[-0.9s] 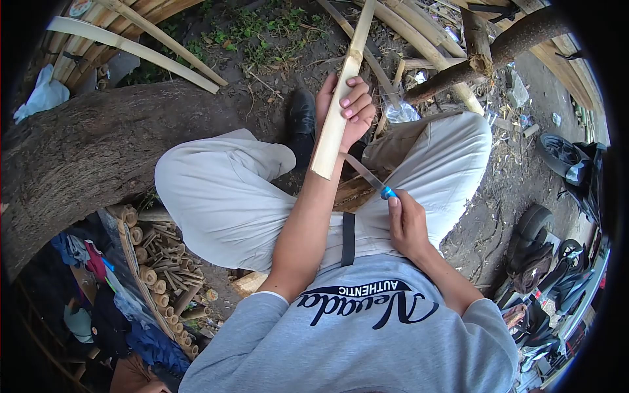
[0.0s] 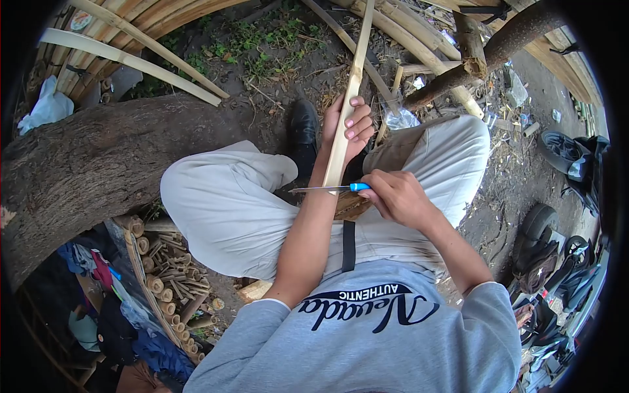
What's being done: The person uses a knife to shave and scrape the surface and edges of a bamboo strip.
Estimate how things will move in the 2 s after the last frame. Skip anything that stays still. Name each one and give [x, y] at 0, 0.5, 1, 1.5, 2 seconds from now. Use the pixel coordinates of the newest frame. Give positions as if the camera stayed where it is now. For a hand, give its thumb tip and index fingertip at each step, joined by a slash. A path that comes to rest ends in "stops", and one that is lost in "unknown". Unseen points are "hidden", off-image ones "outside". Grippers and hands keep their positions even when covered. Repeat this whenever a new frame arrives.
blue-handled knife: [346, 188] [367, 153] [340, 201] [341, 197] [345, 221]
right hand: [361, 194]/[367, 184] [377, 165]/[382, 163] [353, 214]/[360, 206] [354, 206]/[363, 199] [360, 227]/[361, 213]

